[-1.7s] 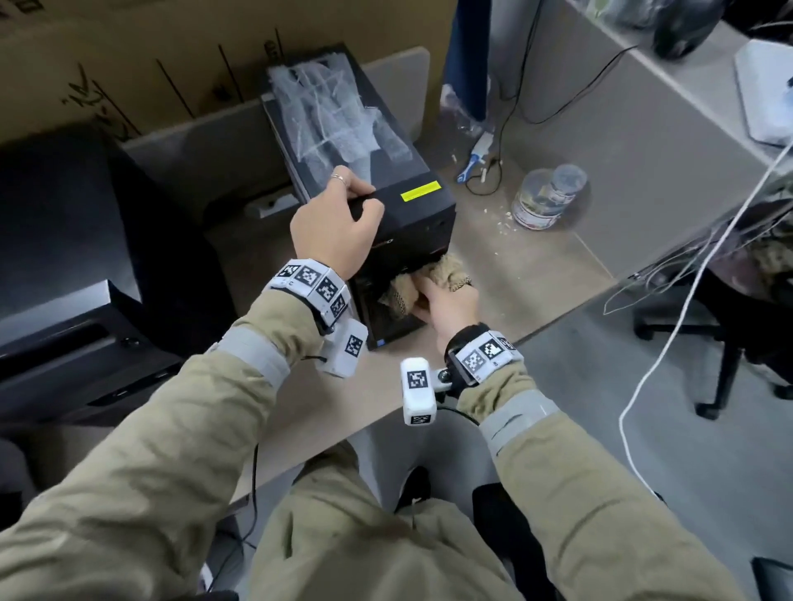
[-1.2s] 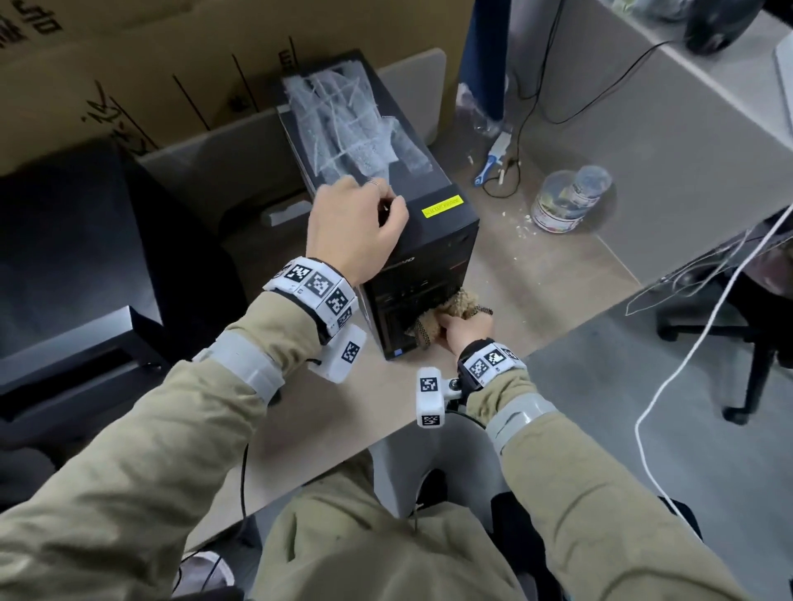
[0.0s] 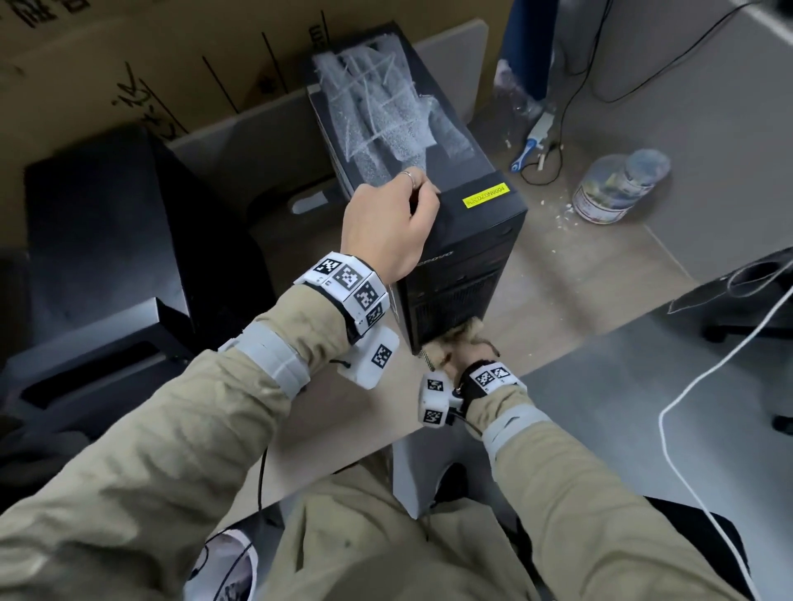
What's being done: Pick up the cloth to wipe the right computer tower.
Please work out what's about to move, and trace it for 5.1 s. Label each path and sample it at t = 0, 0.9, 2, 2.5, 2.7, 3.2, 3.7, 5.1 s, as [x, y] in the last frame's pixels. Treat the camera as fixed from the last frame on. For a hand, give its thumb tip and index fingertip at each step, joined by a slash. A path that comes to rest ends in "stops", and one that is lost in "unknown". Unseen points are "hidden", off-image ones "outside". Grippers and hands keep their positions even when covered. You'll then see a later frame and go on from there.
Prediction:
tan cloth: [452, 344] [480, 295] [416, 196] [391, 196] [404, 184] [452, 159] [439, 131] [401, 93]
black computer tower with yellow sticker: [419, 198] [419, 198] [419, 198] [419, 198] [419, 198] [419, 198] [419, 198] [410, 178]
left hand: [422, 182]/[429, 204] [419, 184]/[426, 203] [350, 203]/[390, 204] [356, 192]/[367, 196] [368, 172]/[379, 175] [418, 159]/[409, 186] [423, 165]/[418, 196] [403, 197]/[310, 221]
right hand: [449, 336]/[452, 349] [477, 288]/[482, 288] [416, 216]/[446, 217] [391, 206]/[416, 203] [413, 193]/[438, 197] [449, 172]/[449, 158] [431, 110]/[426, 114] [412, 42]/[416, 56]

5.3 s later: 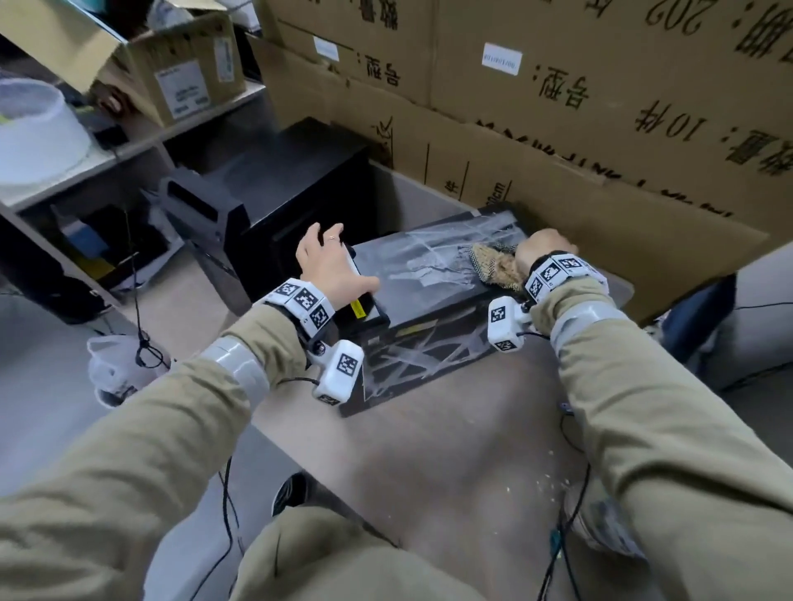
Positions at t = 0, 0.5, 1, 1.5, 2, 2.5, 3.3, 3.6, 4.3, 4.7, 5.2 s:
tan cloth: [496, 266] [483, 289] [466, 316] [371, 261] [356, 255] [354, 242] [342, 270] [375, 245] [429, 255] [504, 277] [442, 286]
black computer tower with yellow sticker: [434, 304] [422, 309] [408, 316] stops
left hand: [374, 279]/[335, 226] [352, 256]/[342, 196] [344, 252]/[352, 190] [329, 217]/[340, 198] [333, 231]/[343, 205] [334, 231]/[343, 202] [335, 223]/[344, 205] [333, 224]/[343, 205] [362, 232]/[364, 216] [368, 239]/[371, 223] [336, 243]/[354, 210]
right hand: [528, 258]/[533, 263] [521, 274]/[549, 285] [500, 315]/[533, 328] [358, 236]/[384, 209] [346, 230]/[364, 223] [341, 236]/[359, 224] [338, 273]/[354, 264] [380, 243]/[396, 218] [432, 247]/[452, 240] [508, 273]/[531, 256] [436, 278]/[475, 256]

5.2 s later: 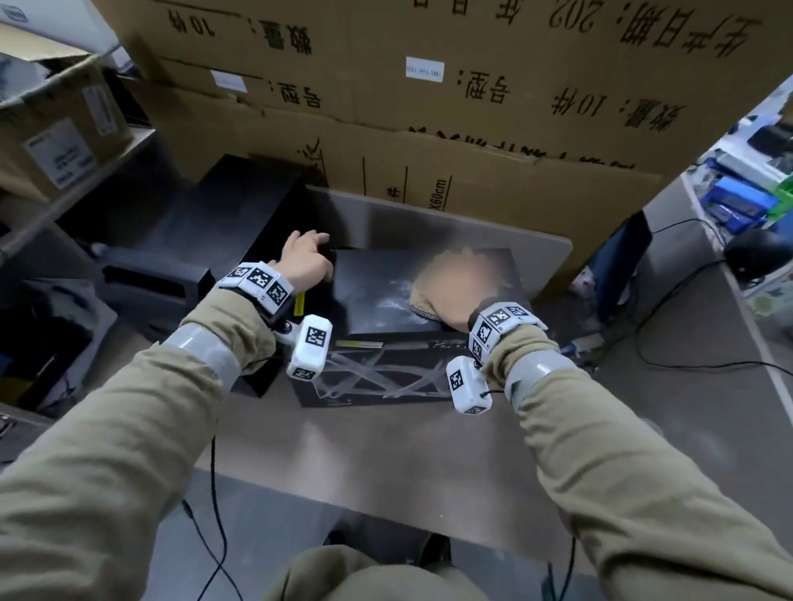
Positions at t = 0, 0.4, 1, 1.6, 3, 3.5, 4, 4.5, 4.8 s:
tan cloth: [434, 290] [346, 309] [425, 307] [492, 290] [338, 278] [350, 313] [394, 321] [473, 295] [484, 297]
left hand: [324, 280]/[326, 241] [314, 278]/[330, 242] [311, 271]/[325, 241] [321, 296]/[297, 253] [300, 277]/[293, 239] [309, 276]/[297, 235] [310, 278]/[296, 240] [326, 307]/[273, 277] [324, 307]/[278, 280]
right hand: [428, 285]/[453, 254] [341, 307]/[341, 271] [420, 311]/[429, 274] [490, 291]/[523, 267] [333, 272]/[336, 260] [330, 306]/[326, 298] [401, 302]/[405, 298] [485, 289]/[516, 289] [494, 302]/[528, 298]

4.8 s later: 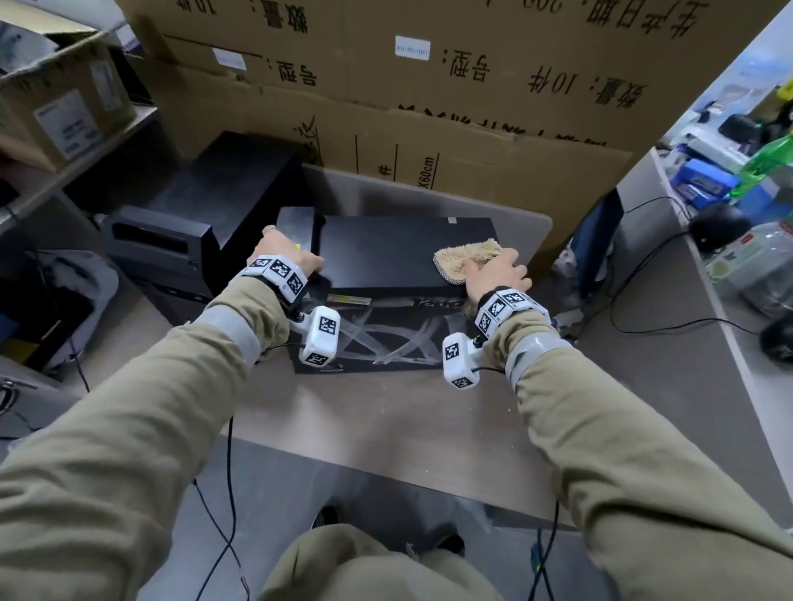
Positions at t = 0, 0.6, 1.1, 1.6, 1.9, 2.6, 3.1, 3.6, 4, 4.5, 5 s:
tan cloth: [465, 259] [483, 292] [490, 300] [489, 257] [489, 229] [474, 201] [471, 208] [462, 225] hidden hidden hidden
black computer tower with yellow sticker: [394, 291] [394, 291] [399, 313] [398, 296] [402, 284] [407, 282] [404, 287] [401, 300] [397, 326] stops
left hand: [316, 263]/[274, 238] [323, 262]/[284, 222] [327, 266]/[317, 210] [346, 215]/[331, 186] [361, 189]/[348, 168] [369, 177]/[348, 172] [376, 182]/[360, 189] [377, 200]/[359, 205] [375, 228]/[361, 234] [370, 243]/[352, 251] [363, 242]/[352, 242]
right hand: [473, 262]/[505, 259] [497, 289]/[529, 300] [493, 308]/[520, 310] [503, 257]/[515, 267] [500, 228]/[516, 238] [484, 196]/[497, 212] [475, 203]/[493, 218] [461, 219]/[477, 232] [461, 249]/[480, 255] [458, 258]/[467, 262] [462, 255]/[467, 260]

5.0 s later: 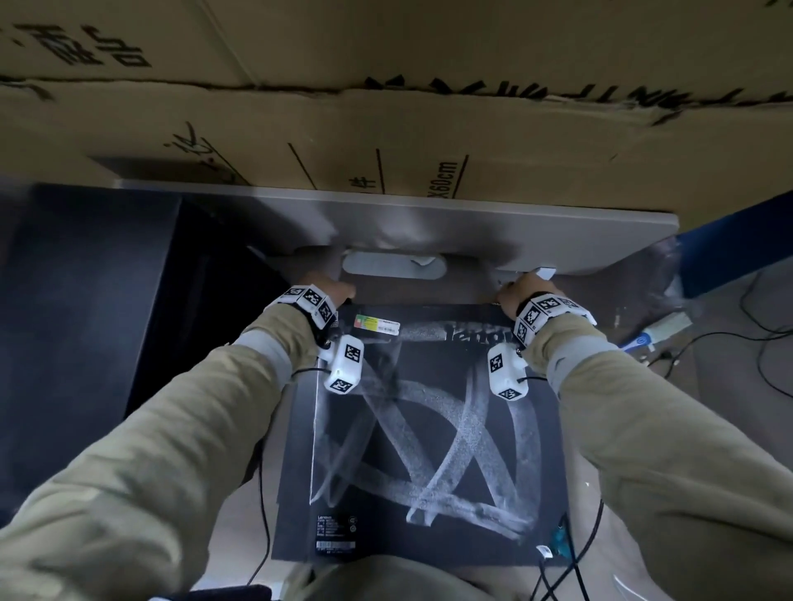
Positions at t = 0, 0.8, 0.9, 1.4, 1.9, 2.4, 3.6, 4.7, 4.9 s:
tan cloth: hidden [426, 315] [393, 315] [296, 362] [416, 362] [491, 359] [292, 435] [472, 459] [424, 449]
left hand: [351, 290]/[335, 293] [333, 350]/[309, 335] [316, 360]/[304, 347] [293, 366]/[316, 377] [336, 378]/[292, 361] [341, 388]/[290, 377] [289, 456]/[301, 425] [338, 474]/[285, 467] [315, 466]/[277, 459]
right hand: [513, 292]/[520, 296] [411, 329]/[452, 294] [377, 331]/[414, 292] [307, 370]/[304, 331] [425, 376]/[438, 336] [493, 378]/[519, 339] [288, 453]/[295, 404] [473, 476]/[507, 429] [433, 466]/[443, 413]

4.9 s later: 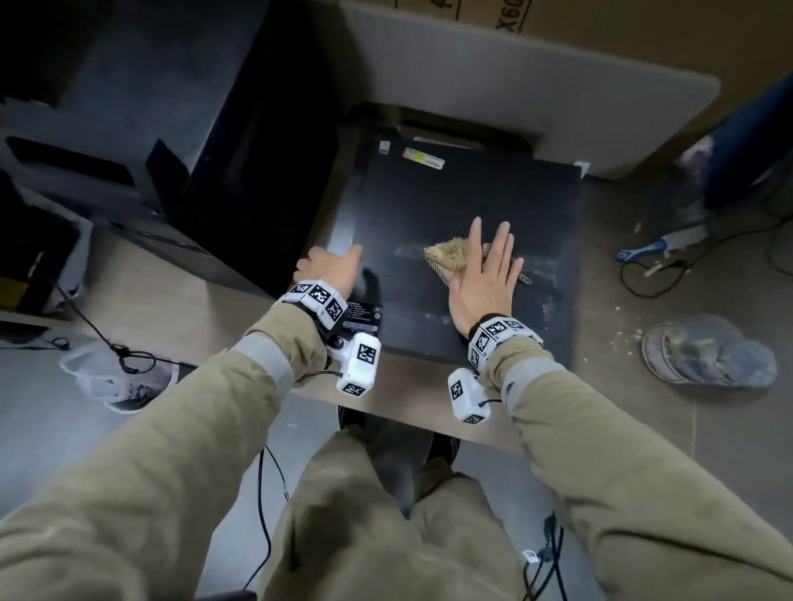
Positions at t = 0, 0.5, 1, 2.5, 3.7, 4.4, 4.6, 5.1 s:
tan cloth: [455, 259] [378, 231] [523, 249] [542, 187] [405, 283] [382, 294] [420, 314] [522, 314]
left hand: [357, 250]/[319, 254] [359, 208]/[346, 227] [457, 265]/[411, 205] [431, 181]/[395, 146] [340, 279]/[329, 270] [349, 278]/[325, 270] [384, 300]/[346, 272] [415, 305]/[359, 272]
right hand: [459, 277]/[479, 223] [369, 252]/[368, 209] [523, 261]/[546, 230] [529, 198]/[565, 168] [396, 297]/[409, 258] [357, 318]/[358, 278] [415, 329]/[417, 287] [523, 330]/[539, 292]

